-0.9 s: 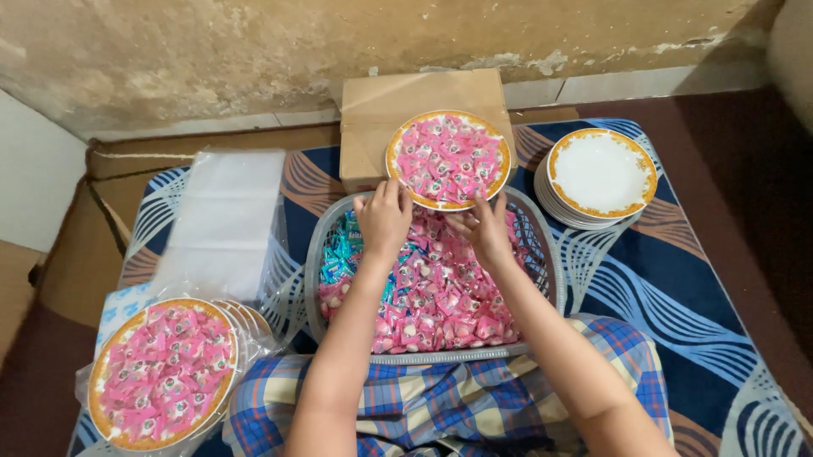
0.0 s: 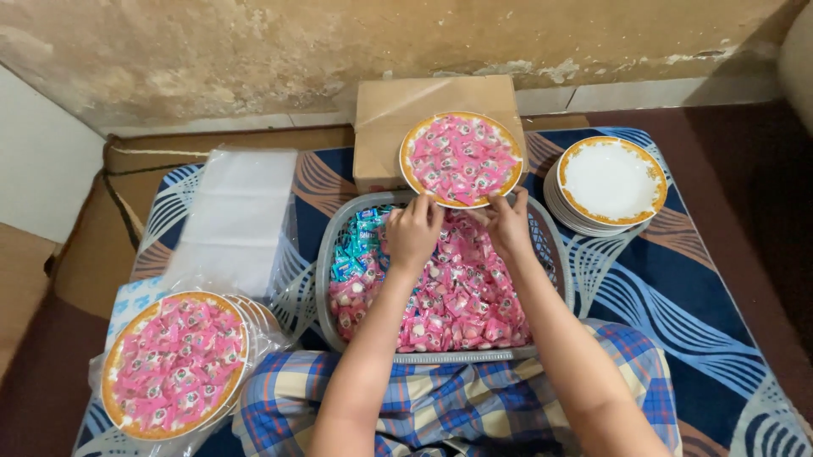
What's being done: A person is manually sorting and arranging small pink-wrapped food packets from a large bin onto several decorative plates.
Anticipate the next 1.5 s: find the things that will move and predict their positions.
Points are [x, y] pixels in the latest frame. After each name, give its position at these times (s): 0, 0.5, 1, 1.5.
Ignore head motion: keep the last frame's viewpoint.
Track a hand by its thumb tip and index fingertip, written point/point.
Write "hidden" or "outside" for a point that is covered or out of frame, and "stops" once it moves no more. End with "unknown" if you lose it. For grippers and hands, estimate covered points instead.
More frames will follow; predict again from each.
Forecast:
left hand: [435, 205]/[433, 209] [445, 215]/[440, 203] [440, 212]/[432, 212] [402, 209]/[400, 204]
right hand: [491, 192]/[506, 182] [489, 195]/[500, 194] [494, 178]/[507, 169] [469, 194]/[506, 177]

